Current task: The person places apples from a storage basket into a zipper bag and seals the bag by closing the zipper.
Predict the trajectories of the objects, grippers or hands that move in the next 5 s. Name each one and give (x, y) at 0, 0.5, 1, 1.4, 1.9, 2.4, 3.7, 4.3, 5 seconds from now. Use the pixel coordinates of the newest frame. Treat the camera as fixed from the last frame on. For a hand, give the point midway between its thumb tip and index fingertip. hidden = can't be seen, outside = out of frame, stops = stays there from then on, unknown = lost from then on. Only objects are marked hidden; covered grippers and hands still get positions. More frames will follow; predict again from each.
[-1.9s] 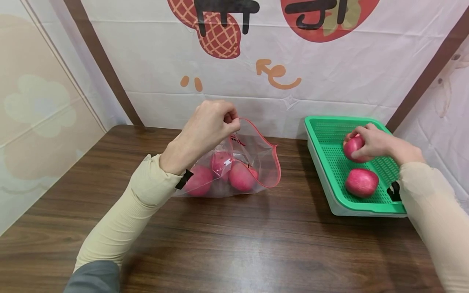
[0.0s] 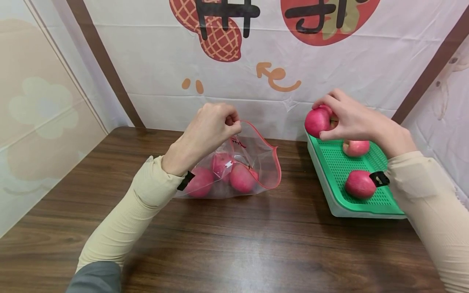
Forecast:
round red apple: (319, 123) (307, 121) (294, 122) (282, 125) (266, 134) (254, 140) (240, 160) (256, 187) (256, 187)
right hand: (307, 123) (298, 120) (284, 123) (272, 126) (255, 136) (242, 142) (227, 158) (251, 149) (297, 127)

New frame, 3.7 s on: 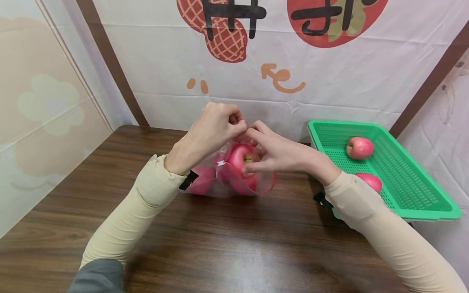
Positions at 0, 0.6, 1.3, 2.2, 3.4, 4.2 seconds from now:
round red apple: (245, 160) (260, 187) stops
right hand: (232, 157) (256, 149) (302, 128) (327, 143) (344, 165) (343, 182)

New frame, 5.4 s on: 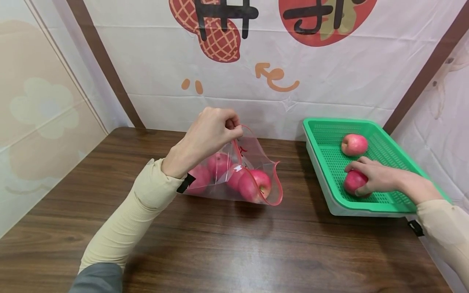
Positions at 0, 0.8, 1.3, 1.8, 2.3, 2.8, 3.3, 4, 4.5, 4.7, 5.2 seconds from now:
large dark red apple: (358, 183) (360, 180) (359, 172) (359, 165) (352, 156) (345, 151) (337, 146) (318, 142) (300, 143) (293, 143) (271, 152)
right hand: (339, 183) (341, 179) (344, 172) (343, 166) (336, 158) (329, 154) (322, 149) (304, 144) (287, 147) (279, 147) (258, 156)

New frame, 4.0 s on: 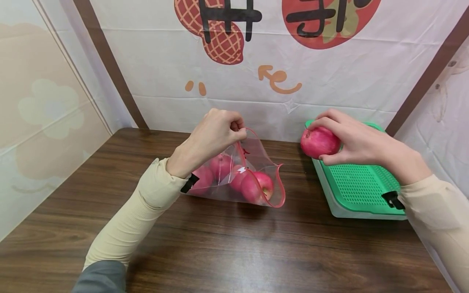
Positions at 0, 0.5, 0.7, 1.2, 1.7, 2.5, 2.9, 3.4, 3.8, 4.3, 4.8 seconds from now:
clear zipper bag with red seal: (237, 171) (237, 171) (238, 172) (237, 172) (234, 174) (229, 174) (233, 176) (238, 178) stops
large dark red apple: (320, 143) (303, 144) (296, 144) (274, 153) (258, 162) (244, 169) stops
left hand: (231, 134) (231, 134) (231, 134) (232, 134) (234, 137) (233, 134) (230, 136) (235, 141) (237, 144) stops
right hand: (306, 145) (289, 148) (282, 147) (261, 156) (241, 164) (223, 173) (238, 172) (265, 150) (290, 126) (319, 110) (329, 115)

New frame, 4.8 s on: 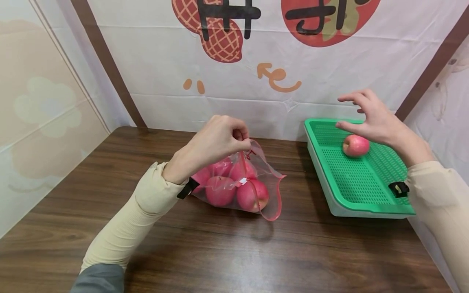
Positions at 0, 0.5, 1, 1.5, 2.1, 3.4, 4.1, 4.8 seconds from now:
pink-yellow apple: (356, 146) (356, 146) (356, 146) (360, 145) (354, 146) (358, 144) (359, 122) (342, 110)
right hand: (328, 114) (336, 124) (339, 134) (344, 140) (343, 144) (343, 140) (343, 119) (327, 109)

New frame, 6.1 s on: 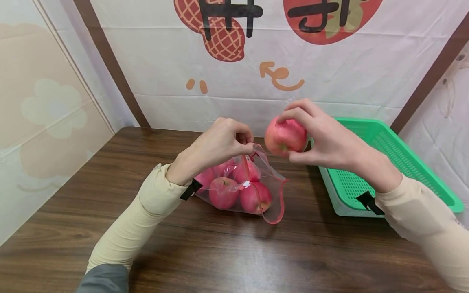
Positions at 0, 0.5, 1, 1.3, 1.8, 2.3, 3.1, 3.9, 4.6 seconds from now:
clear zipper bag with red seal: (242, 184) (240, 183) (237, 182) (232, 184) (232, 183) (231, 184) (231, 184) (231, 183) (231, 172)
pink-yellow apple: (286, 136) (269, 165) (258, 172) (242, 184) (232, 187) (232, 187) (232, 187) (232, 187) (233, 172)
left hand: (239, 149) (241, 147) (241, 142) (239, 146) (235, 144) (240, 147) (227, 178) (223, 187) (221, 151)
right hand: (274, 140) (257, 168) (243, 173) (229, 188) (233, 184) (230, 181) (232, 183) (230, 185) (231, 152)

